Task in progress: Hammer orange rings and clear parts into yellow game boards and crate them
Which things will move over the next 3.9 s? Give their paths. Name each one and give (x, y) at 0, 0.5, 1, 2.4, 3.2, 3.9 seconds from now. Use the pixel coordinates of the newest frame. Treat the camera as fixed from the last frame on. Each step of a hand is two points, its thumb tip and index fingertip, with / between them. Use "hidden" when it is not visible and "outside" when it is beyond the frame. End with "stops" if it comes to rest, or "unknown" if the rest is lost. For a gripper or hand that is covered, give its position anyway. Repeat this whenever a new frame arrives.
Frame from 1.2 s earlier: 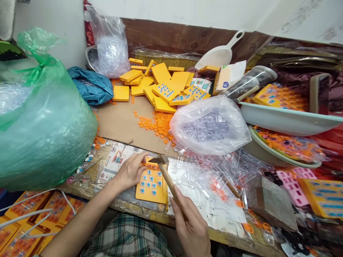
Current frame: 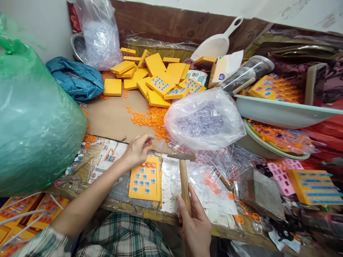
wooden-handled hammer: (184, 183) (175, 193) (177, 192) (174, 198) (178, 195) (170, 202)
left hand: (149, 146)/(154, 140) (154, 170)/(158, 155) (153, 171)/(156, 154) (146, 175)/(148, 162) (145, 127)/(148, 128) (133, 184)/(141, 167)
right hand: (180, 196)/(187, 183) (180, 218)/(180, 199) (180, 214)/(182, 196) (179, 222)/(181, 206) (177, 215)/(181, 200) (173, 227)/(176, 211)

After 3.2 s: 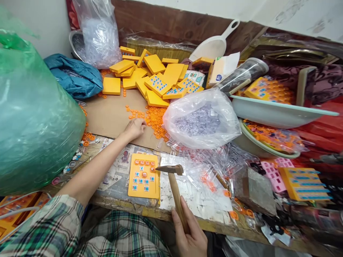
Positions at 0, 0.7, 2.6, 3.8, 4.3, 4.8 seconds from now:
wooden-handled hammer: (176, 193) (168, 200) hidden (178, 195) (181, 197) (184, 199)
left hand: (144, 126)/(147, 127) (132, 182)/(140, 165) (140, 182)/(145, 168) (135, 179)/(139, 168) (132, 189)/(139, 179) (141, 186)/(148, 177)
right hand: (175, 213)/(179, 198) (171, 224)/(174, 208) unknown

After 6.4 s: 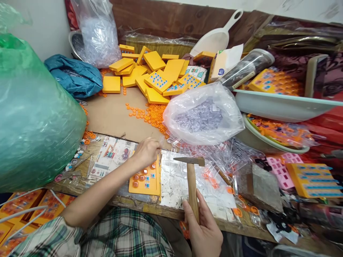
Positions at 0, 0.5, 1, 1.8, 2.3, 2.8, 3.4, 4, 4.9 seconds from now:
wooden-handled hammer: (192, 186) (190, 186) (179, 198) (180, 190) (174, 161) (174, 166) (161, 172) (162, 175) (177, 179)
left hand: (158, 149)/(161, 152) (149, 137)/(151, 139) (147, 180)/(156, 163) (138, 175)/(135, 156) unknown
right hand: (185, 201)/(194, 190) (185, 201)/(192, 189) (180, 224)/(186, 209) (179, 210)/(182, 192) (169, 171)/(176, 162) (169, 172)/(174, 161) (150, 184)/(149, 184) (145, 187)/(150, 187) (169, 187)/(174, 180)

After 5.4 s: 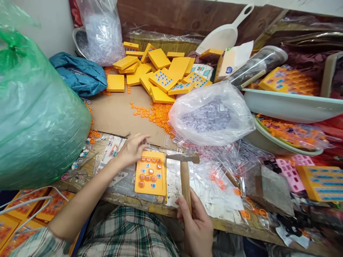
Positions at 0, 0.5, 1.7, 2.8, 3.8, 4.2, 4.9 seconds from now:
wooden-handled hammer: (185, 183) (160, 194) (157, 162) (138, 144) stops
yellow game board with orange rings: (151, 173) (151, 173) (129, 171) (144, 180) (140, 176) (137, 172) (133, 169)
left hand: (145, 145)/(151, 138) (139, 169)/(148, 156) (130, 166)/(129, 158) (138, 171)/(140, 164) (135, 172)/(137, 165) (131, 165)/(131, 158) (121, 158)/(130, 154)
right hand: (181, 197)/(184, 184) (173, 217)/(170, 196) (156, 168)/(155, 157) (170, 154)/(161, 148) (138, 172)/(151, 152) (134, 165)/(144, 147) (163, 142)/(159, 139)

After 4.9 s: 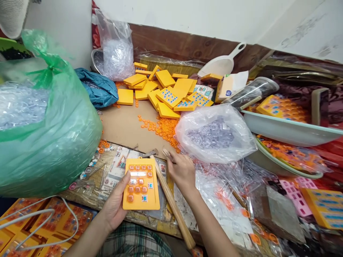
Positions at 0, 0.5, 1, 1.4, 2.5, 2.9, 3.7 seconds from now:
yellow game board with orange rings: (141, 183) (143, 184) (141, 181) (140, 181) (145, 189) (145, 191) (128, 223)
left hand: (131, 172)/(137, 168) (145, 190)/(142, 169) (151, 199)/(137, 176) (149, 195)/(136, 174) (143, 188)/(140, 175) (145, 193)/(141, 180) (119, 222)/(124, 208)
right hand: (170, 158)/(166, 154) (157, 201)/(146, 193) (152, 200)/(155, 175) (153, 188)/(153, 172) (157, 197)/(155, 191) (155, 197)/(165, 183) outside/(159, 194)

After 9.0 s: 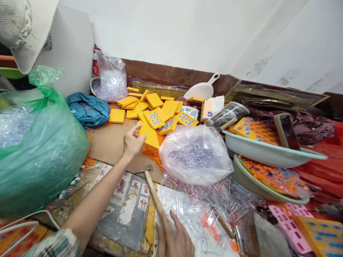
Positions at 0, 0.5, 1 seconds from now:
yellow game board with blue squares: (148, 135) (129, 212) (133, 215)
left hand: (143, 136)/(140, 125) (111, 187)/(113, 171) (134, 157)/(137, 156)
right hand: (159, 222)/(166, 207) (129, 209)/(137, 192) (155, 207)/(156, 197)

